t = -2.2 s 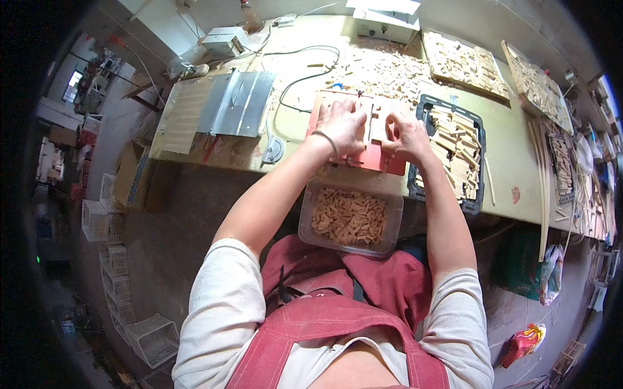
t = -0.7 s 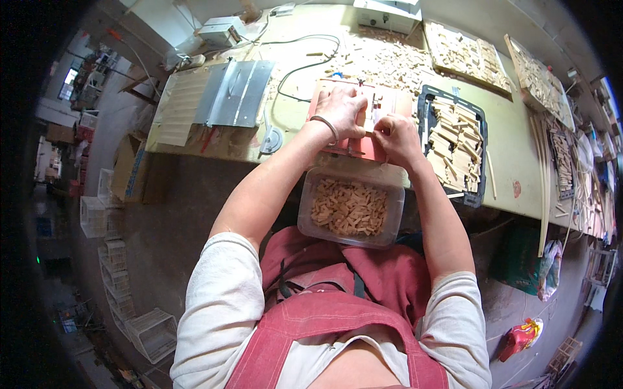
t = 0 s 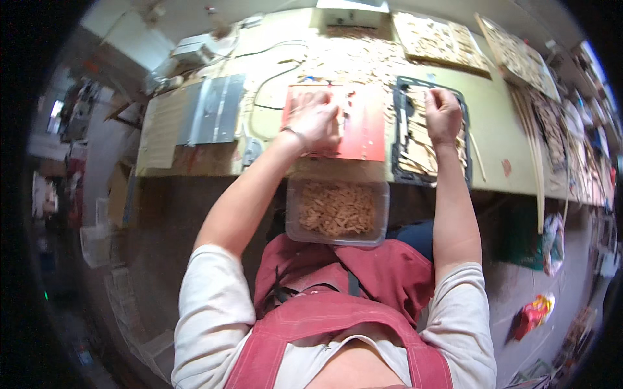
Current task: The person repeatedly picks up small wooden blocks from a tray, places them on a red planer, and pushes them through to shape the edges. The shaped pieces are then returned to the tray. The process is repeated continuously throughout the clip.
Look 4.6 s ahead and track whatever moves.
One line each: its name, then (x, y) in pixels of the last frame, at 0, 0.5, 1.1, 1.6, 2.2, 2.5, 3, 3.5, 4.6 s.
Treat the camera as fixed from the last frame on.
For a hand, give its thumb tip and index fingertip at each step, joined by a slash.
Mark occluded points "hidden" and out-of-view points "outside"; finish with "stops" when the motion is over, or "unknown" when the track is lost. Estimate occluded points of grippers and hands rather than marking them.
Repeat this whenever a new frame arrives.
bunch of small wooden blocks: hidden hidden hidden (450, 124) (448, 126) (448, 127) (459, 133) (351, 138) (348, 137)
left hand: (333, 135)/(332, 116) (313, 216)/(317, 192) (306, 237)/(305, 216) (308, 243)/(307, 223) (309, 247)/(308, 227) (311, 246)/(309, 227) (314, 245)/(314, 227) (323, 218)/(321, 198) (315, 228)/(314, 211)
right hand: (428, 94)/(429, 96) (459, 145)/(459, 144) (455, 142)/(454, 137) (452, 131)/(451, 116) (452, 135)/(453, 123) (453, 135)/(454, 125) (458, 139)/(462, 133) (363, 148)/(363, 139) (359, 144)/(363, 145)

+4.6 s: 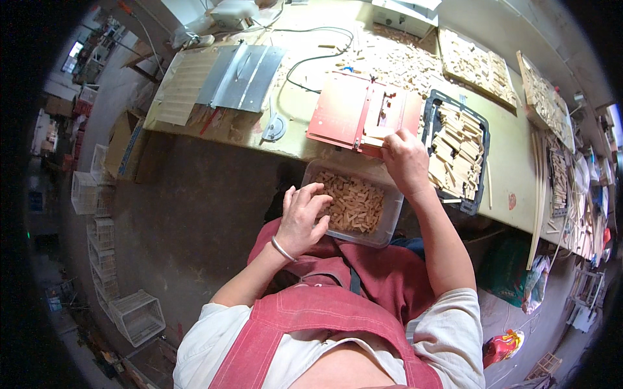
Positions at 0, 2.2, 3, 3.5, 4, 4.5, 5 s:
bunch of small wooden blocks: (378, 136) (380, 140) (375, 137) (378, 130) (381, 118) (384, 108) (369, 136)
left hand: (326, 218)/(328, 201) (362, 144)/(366, 124) (361, 144)/(365, 124) (363, 136)/(366, 118) (368, 124)/(368, 108) (369, 120)/(369, 102) (363, 146)/(363, 122)
right hand: (387, 145)/(391, 147) (392, 151)/(396, 149) (386, 149)/(391, 142) (386, 141)/(391, 136) (391, 129)/(396, 121) (392, 120)/(398, 113) (376, 146)/(381, 140)

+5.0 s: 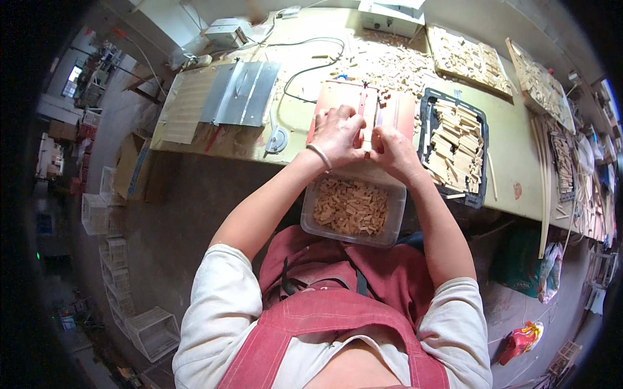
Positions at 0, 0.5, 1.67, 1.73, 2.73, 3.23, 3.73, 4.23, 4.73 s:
bunch of small wooden blocks: (368, 140) (371, 137) (374, 109) (374, 107) hidden hidden hidden hidden hidden
bunch of small wooden blocks: hidden hidden hidden hidden (461, 132) (461, 132) (461, 132) (449, 121) (448, 121)
left hand: (363, 150)/(361, 128) (364, 149)/(363, 126) (367, 124)/(367, 104) (366, 121)/(367, 102) (326, 226)/(330, 201) (314, 233)/(314, 211) (312, 234)/(311, 213) stops
right hand: (375, 149)/(380, 143) (378, 143)/(381, 144) (383, 116)/(388, 119) (387, 109)/(393, 112) (459, 165)/(461, 164) (455, 135)/(456, 122) (449, 137)/(454, 122) stops

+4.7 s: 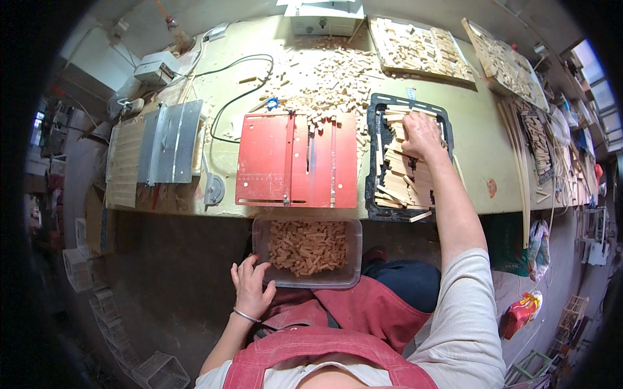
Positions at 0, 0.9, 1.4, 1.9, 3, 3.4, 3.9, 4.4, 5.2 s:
bunch of small wooden blocks: (401, 131) (298, 193) (307, 197) (305, 198) (304, 196) (300, 195) (299, 195) (302, 180) (306, 152)
left hand: (272, 285)/(267, 265) (278, 220)/(269, 195) (303, 192)/(300, 170) (299, 190)/(298, 171) (299, 189)/(299, 173) (301, 184)/(297, 168) (298, 188)/(295, 164) (302, 178)/(298, 154) (303, 161)/(300, 138)
right hand: (407, 142)/(407, 127) (329, 188)/(320, 172) (336, 182)/(341, 180) (335, 183)/(339, 182) (331, 193)/(336, 190) (331, 187)/(332, 175) (326, 189)/(333, 181) (327, 175)/(333, 167) (328, 156)/(331, 141)

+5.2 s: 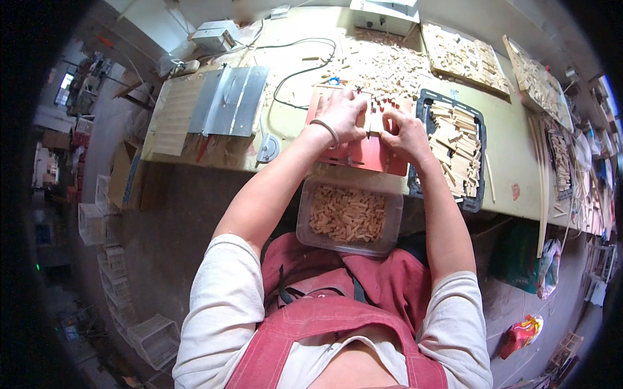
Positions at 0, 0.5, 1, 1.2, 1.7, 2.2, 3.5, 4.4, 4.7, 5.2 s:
bunch of small wooden blocks: (374, 119) (364, 149) (362, 135) (364, 127) (365, 112) (347, 205) hidden hidden hidden hidden
long thin wooden stick: (490, 176) (490, 176) (490, 176) (490, 176) (490, 176) (486, 172) (429, 100) (492, 166) (493, 173) (493, 173)
left hand: (360, 133)/(360, 113) (358, 157)/(355, 141) (357, 147)/(356, 127) (359, 145)/(357, 121) (359, 128)/(358, 108) (334, 214)/(347, 192) (297, 241)/(297, 224) (341, 230)/(344, 222) (335, 236)/(338, 220) (324, 246)/(324, 228)
right hand: (382, 133)/(385, 121) (364, 158)/(368, 149) (411, 141)/(418, 135) (432, 136)/(437, 132) (457, 141)/(459, 141) (491, 194)/(493, 189) (437, 114)/(438, 114) (485, 176)/(489, 174) (467, 165)/(469, 158) (463, 161)/(467, 143)

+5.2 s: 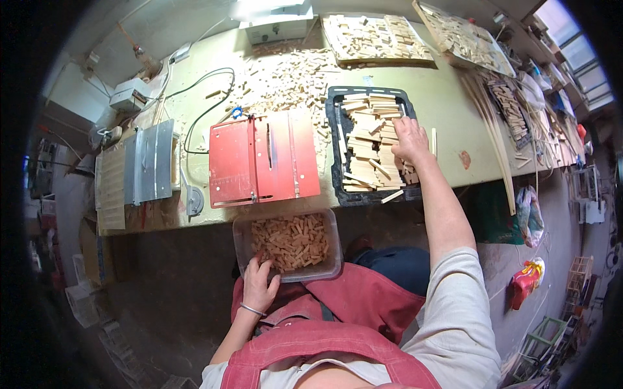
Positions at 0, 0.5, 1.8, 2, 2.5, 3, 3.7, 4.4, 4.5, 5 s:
bunch of small wooden blocks: (391, 133) (391, 133) (402, 130) (321, 172) (284, 175) (284, 176) (281, 176) (278, 177) (279, 176) (279, 165)
left hand: (277, 278)/(271, 261) (276, 277)/(271, 261) (277, 274)/(270, 260) (260, 264)/(253, 249) (255, 211)/(245, 186) (268, 188)/(265, 170) (268, 189)/(263, 172) (265, 186)/(261, 173) (265, 186)/(261, 173) (267, 178)/(261, 163)
right hand: (397, 147)/(396, 127) (396, 146)/(395, 126) (406, 137)/(410, 125) (336, 176)/(333, 163) (296, 194)/(305, 145) (284, 209)/(300, 153) (296, 179)/(300, 177) (292, 176)/(292, 173) (293, 175)/(292, 171) (293, 165)/(295, 162)

